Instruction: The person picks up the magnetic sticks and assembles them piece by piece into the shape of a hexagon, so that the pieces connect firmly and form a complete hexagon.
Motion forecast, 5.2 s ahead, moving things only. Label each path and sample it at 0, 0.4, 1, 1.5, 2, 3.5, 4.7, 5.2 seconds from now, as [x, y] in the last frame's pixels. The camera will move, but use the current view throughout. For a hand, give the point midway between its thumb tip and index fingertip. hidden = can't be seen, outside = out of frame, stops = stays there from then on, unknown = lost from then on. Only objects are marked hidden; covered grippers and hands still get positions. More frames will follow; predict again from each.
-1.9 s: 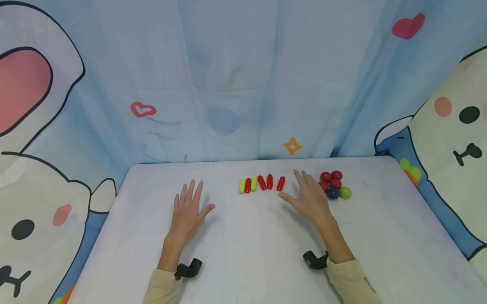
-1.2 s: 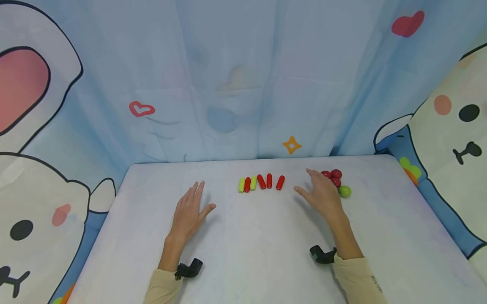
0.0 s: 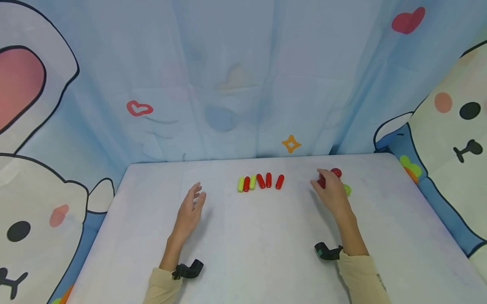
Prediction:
red magnetic ball: [321, 182] [322, 182] [322, 183] [321, 184] [317, 185] [294, 180] [276, 187] [276, 189]
left hand: [218, 187] [223, 190] [229, 194] [234, 196] [240, 198] [255, 188] [252, 185] [246, 180]
right hand: [326, 175] [328, 177] [329, 178] [329, 180] [326, 183] [304, 177] [288, 183] [287, 184]

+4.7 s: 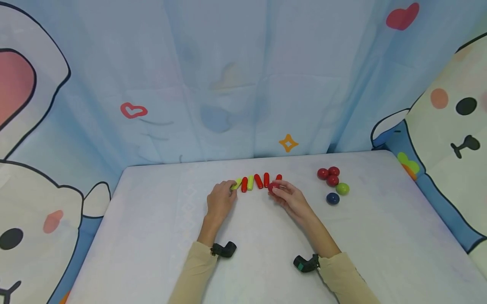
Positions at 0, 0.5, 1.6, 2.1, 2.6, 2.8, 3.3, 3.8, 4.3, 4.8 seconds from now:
yellow-green magnetic stick: [237, 184] [232, 181] [231, 193] [228, 197] [229, 198] [231, 199] [232, 200] [234, 201] [233, 205] [229, 206]
red magnetic ball: [274, 187] [274, 189] [259, 193] [259, 192] [253, 196] [252, 198] [251, 198] [249, 200] [248, 202] [243, 203]
left hand: [250, 186] [243, 181] [244, 191] [243, 194] [243, 196] [245, 197] [246, 198] [247, 199] stops
right hand: [286, 182] [285, 184] [272, 187] [273, 185] [266, 190] [266, 191] [265, 192] [262, 194] stops

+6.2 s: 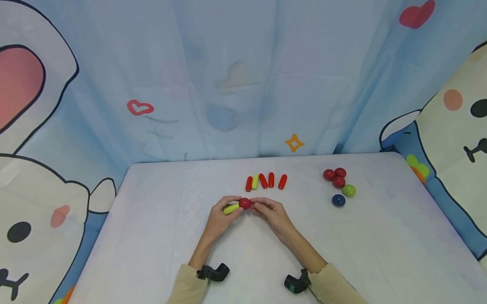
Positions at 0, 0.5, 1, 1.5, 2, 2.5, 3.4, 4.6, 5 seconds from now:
red magnetic ball: [245, 203] [243, 205] [239, 203] [236, 201] [234, 202] stops
right hand: [266, 200] [265, 201] [265, 200] [264, 201] [265, 201] [265, 201] [269, 198] [285, 186] [287, 184]

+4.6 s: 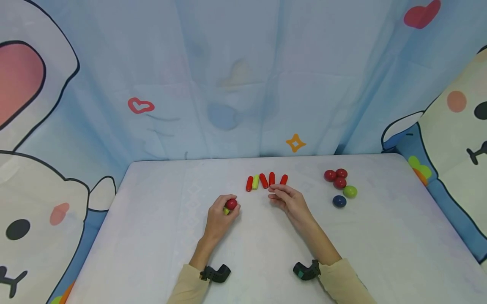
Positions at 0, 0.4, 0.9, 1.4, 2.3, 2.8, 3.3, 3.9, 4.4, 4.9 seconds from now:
red magnetic stick: [284, 181] [284, 181] [284, 181] [284, 181] [284, 181] [283, 182] [284, 190] [289, 192] stops
right hand: [285, 186] [287, 184] [283, 187] [284, 188] [289, 186] [289, 190] [295, 191] [299, 192] stops

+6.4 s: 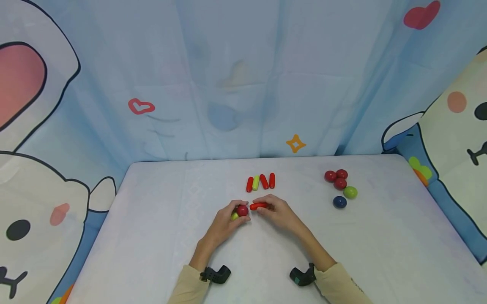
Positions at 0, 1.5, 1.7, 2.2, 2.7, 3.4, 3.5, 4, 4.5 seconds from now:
red magnetic stick: [259, 206] [235, 204] [237, 204] [238, 206] stops
left hand: [262, 209] [248, 200] [251, 202] [256, 203] [258, 206] stops
right hand: [268, 205] [273, 201] [274, 199] [275, 198] [279, 195] [290, 187] [292, 186] [316, 175] [335, 172]

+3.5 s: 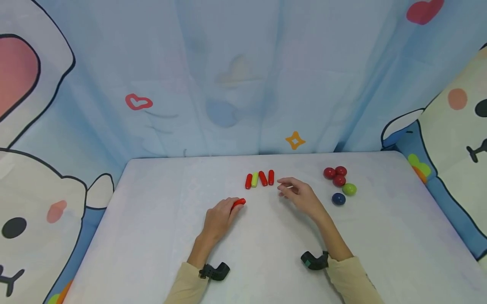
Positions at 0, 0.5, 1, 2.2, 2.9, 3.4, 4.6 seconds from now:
green magnetic ball: [349, 189] [349, 189] hidden [350, 188] [325, 167] [286, 177] [254, 204]
right hand: [291, 184] [316, 172] [334, 170] [361, 186] [336, 166] [299, 174] [266, 201]

